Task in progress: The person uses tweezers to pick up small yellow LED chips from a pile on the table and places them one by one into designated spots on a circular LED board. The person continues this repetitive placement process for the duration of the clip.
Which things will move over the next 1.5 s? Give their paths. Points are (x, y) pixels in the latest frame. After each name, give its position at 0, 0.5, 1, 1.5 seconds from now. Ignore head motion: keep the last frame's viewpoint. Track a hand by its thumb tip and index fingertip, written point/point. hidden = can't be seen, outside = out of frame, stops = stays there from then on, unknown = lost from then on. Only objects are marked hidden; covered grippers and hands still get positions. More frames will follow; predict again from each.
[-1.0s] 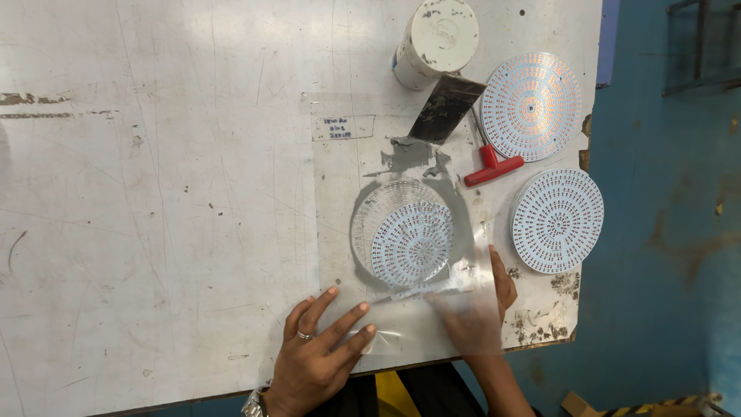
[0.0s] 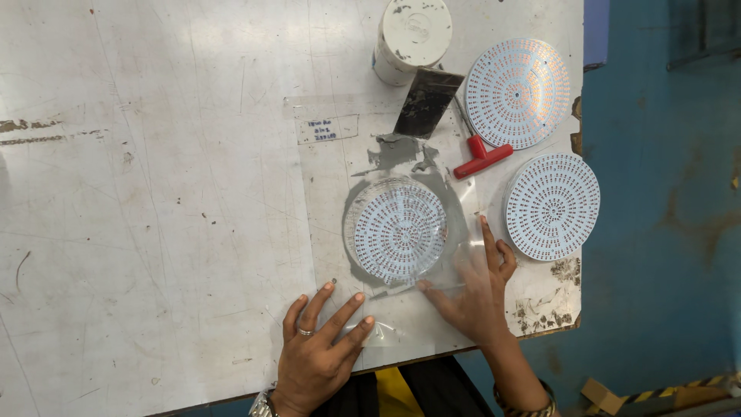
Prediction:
right hand: (419, 284)/(448, 257) (419, 277)/(453, 241) (420, 274)/(448, 242) (426, 273)/(452, 259)

